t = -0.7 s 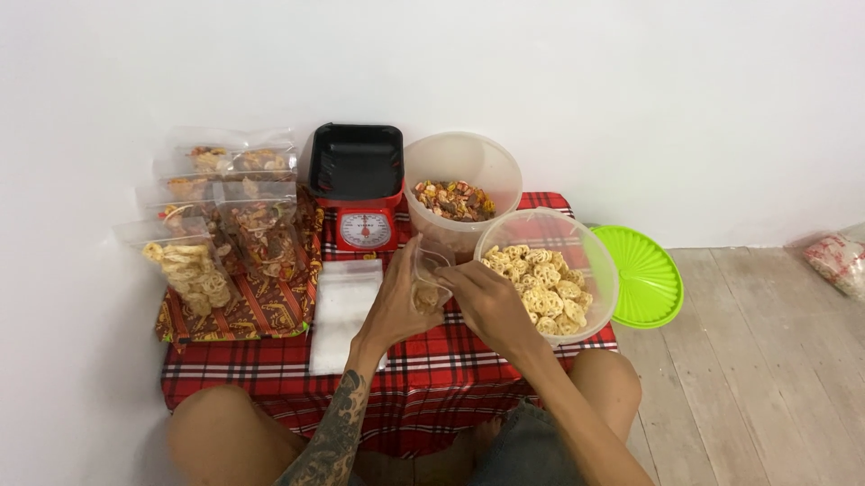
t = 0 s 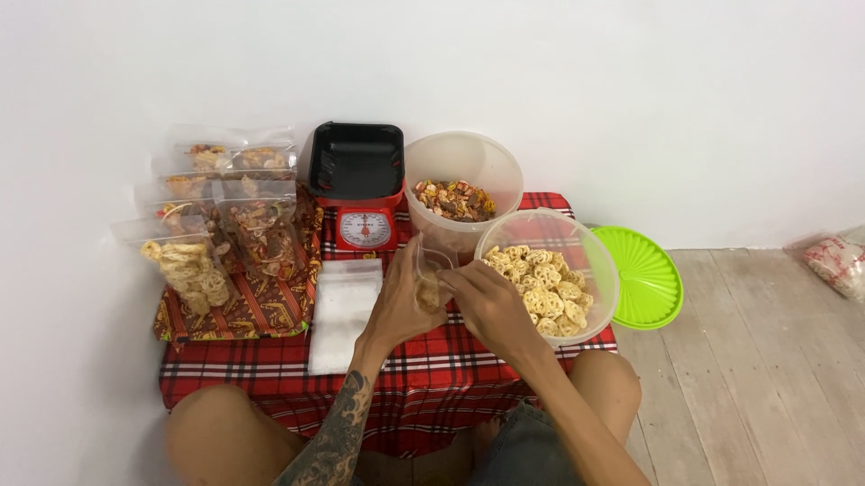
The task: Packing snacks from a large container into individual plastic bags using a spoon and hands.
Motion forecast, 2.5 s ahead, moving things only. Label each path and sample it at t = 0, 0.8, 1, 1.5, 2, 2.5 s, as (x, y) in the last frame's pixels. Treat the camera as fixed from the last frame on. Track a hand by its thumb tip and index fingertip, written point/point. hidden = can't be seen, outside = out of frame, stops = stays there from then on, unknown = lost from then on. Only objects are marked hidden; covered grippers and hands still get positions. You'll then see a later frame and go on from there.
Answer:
metal spoon: hidden (450, 273) (457, 271) (451, 272) (547, 246) (545, 259)
right hand: (453, 279)/(438, 278) (465, 275)/(451, 270) (466, 273)/(455, 267) (464, 274)/(452, 272) (584, 224)/(573, 230) (574, 249)/(603, 228)

